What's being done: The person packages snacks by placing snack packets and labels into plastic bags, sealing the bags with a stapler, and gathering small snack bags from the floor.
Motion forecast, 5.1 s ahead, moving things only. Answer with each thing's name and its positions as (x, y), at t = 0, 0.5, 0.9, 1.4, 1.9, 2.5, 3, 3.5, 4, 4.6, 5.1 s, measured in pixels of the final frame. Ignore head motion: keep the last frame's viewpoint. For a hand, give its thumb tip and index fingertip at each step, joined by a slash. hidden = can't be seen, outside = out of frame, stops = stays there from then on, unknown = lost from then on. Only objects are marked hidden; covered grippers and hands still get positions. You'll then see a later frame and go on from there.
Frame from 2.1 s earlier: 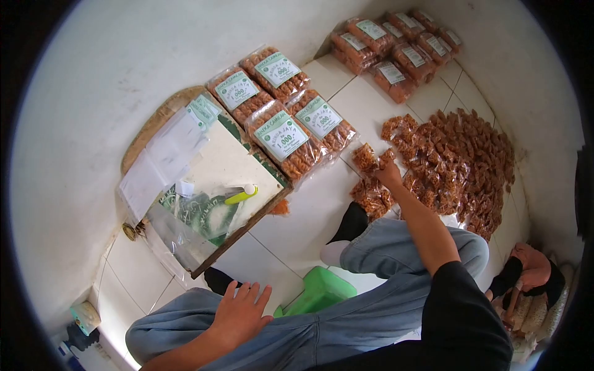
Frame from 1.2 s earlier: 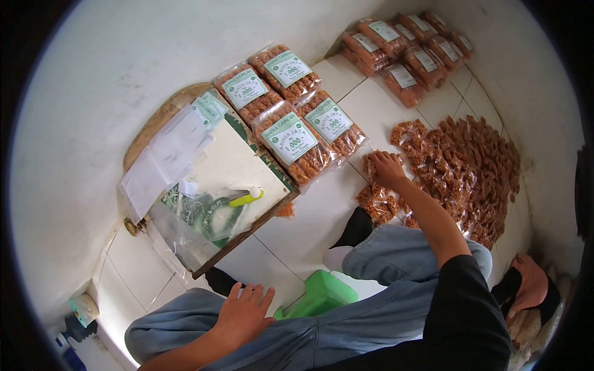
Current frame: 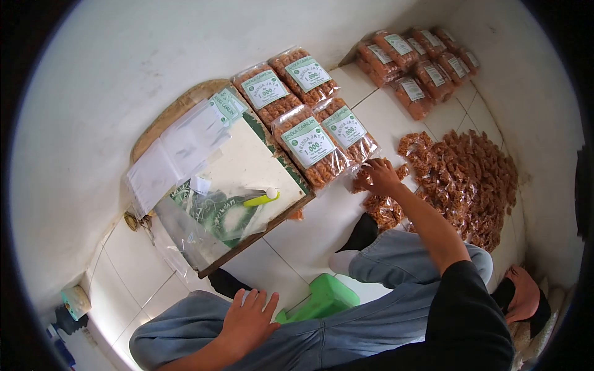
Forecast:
bunch of small snack packets: (364, 180) (360, 189) (359, 193) (371, 188) (377, 172) (378, 162) (386, 170) (380, 176) (382, 173) (382, 165) (378, 168)
right hand: (362, 182)/(364, 167) (349, 198)/(361, 171) (352, 201)/(359, 184) (367, 198)/(368, 183) (367, 169)/(377, 163) (370, 165)/(384, 156) (382, 173)/(391, 170) (375, 180)/(390, 171) (372, 177)/(384, 168) (374, 169)/(385, 159) (370, 172)/(381, 169)

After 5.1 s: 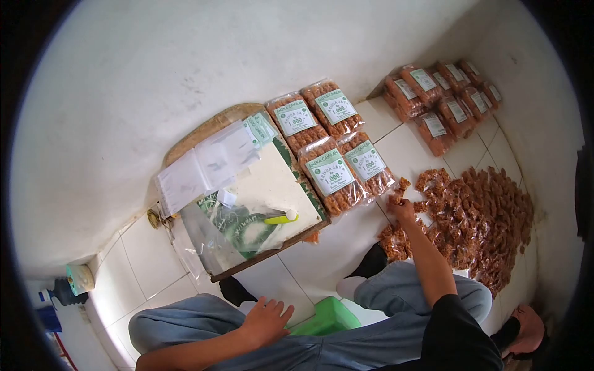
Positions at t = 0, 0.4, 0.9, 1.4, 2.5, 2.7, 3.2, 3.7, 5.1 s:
bunch of small snack packets: (395, 201) (405, 188) (406, 186) (382, 204) (282, 293) (290, 292) (325, 244) (315, 243) (272, 260)
clear plastic bag: (230, 234) (230, 234) (230, 234) (230, 234) (230, 234) (230, 234) (230, 234) (231, 227) (226, 250)
left hand: (286, 332)/(290, 307) (283, 331)/(285, 305) (284, 335)/(280, 310) (283, 335)/(276, 311) (281, 291)/(268, 264) (281, 285)/(287, 266) (274, 238)/(255, 230) (262, 244)/(250, 240) (250, 275)/(245, 274)
right hand: (387, 205)/(398, 203) (407, 176)/(402, 180) (399, 181)/(409, 170) (375, 206)/(384, 194) (292, 304)/(277, 276) (292, 301)/(284, 275) (319, 256)/(331, 231) (306, 255)/(322, 227) (273, 273)/(271, 248)

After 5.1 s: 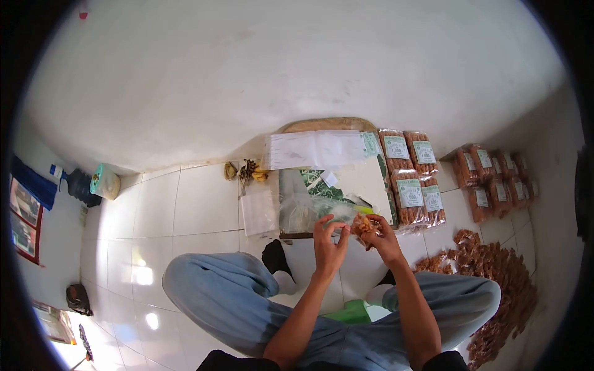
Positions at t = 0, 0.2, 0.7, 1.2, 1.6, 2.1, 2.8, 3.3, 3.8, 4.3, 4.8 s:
bunch of small snack packets: (365, 226) (363, 231) (356, 215) (353, 195) (341, 207) (343, 210) (326, 202) (325, 211) (334, 194) stops
clear plastic bag: (317, 212) (317, 209) (322, 195) (330, 170) (325, 192) (322, 196) (317, 195) (320, 205) (335, 195) (336, 200) (342, 208)
left hand: (348, 229)/(343, 226) (349, 228)/(345, 226) (358, 236)/(353, 234) (354, 238)/(351, 233) (350, 224)/(347, 213) (351, 230)/(349, 228) (348, 243)/(346, 240) (323, 207)/(316, 201) (335, 234)/(342, 228) (343, 238)/(341, 239) (366, 277)/(366, 274)
right hand: (364, 234)/(365, 219) (359, 239)/(362, 218) (363, 212)/(352, 211) (362, 198)/(356, 187) (340, 217)/(341, 196) (341, 213)/(339, 204) (327, 209)/(328, 192) (334, 217)/(324, 205) (345, 194)/(337, 186) (345, 196)/(338, 186) (333, 203)/(340, 191)

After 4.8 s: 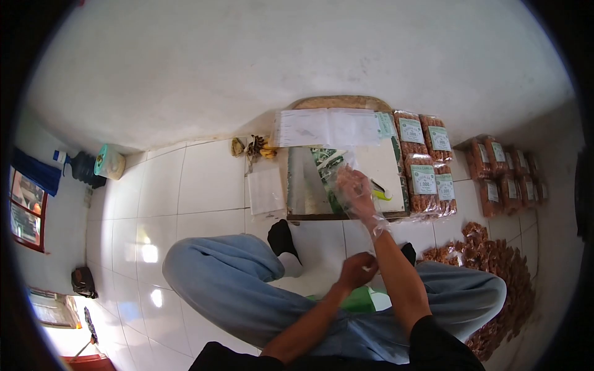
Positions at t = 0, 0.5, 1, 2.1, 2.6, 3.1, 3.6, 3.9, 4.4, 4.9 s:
bunch of small snack packets: (347, 178) (341, 196) (338, 191) (329, 195) (325, 190) (327, 193) (330, 192) stops
clear plastic bag: (353, 190) (352, 207) (346, 207) (347, 214) (347, 214) (347, 213) (349, 213) (351, 210) (352, 208) (357, 205)
left hand: (374, 265)/(374, 261) (336, 191)/(320, 187) (345, 187)/(328, 186) (338, 192)/(332, 187) (337, 187)/(331, 184) (336, 188)/(331, 186) (339, 186)/(334, 190) (325, 194)/(321, 170) (320, 197)/(342, 180) (325, 193)/(338, 178)
right hand: (344, 185)/(352, 172) (340, 209)/(350, 181) (338, 205)/(352, 180) (339, 203)/(338, 185) (339, 196)/(335, 185) (341, 200)/(337, 187) (341, 199)/(338, 188) (343, 198)/(341, 188) (345, 198)/(342, 190) (355, 218)/(353, 197)

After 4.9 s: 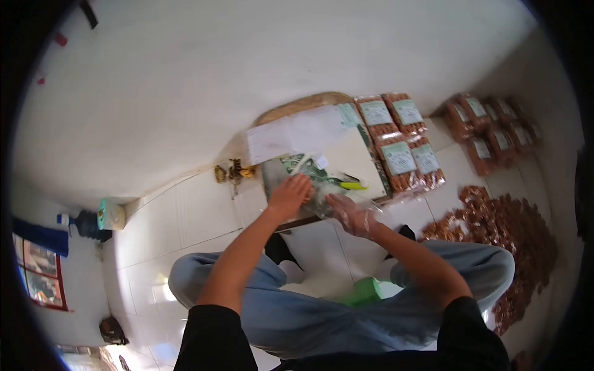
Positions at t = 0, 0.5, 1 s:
right hand: (334, 215)/(326, 196) (429, 217)/(432, 209) (433, 231)/(443, 212)

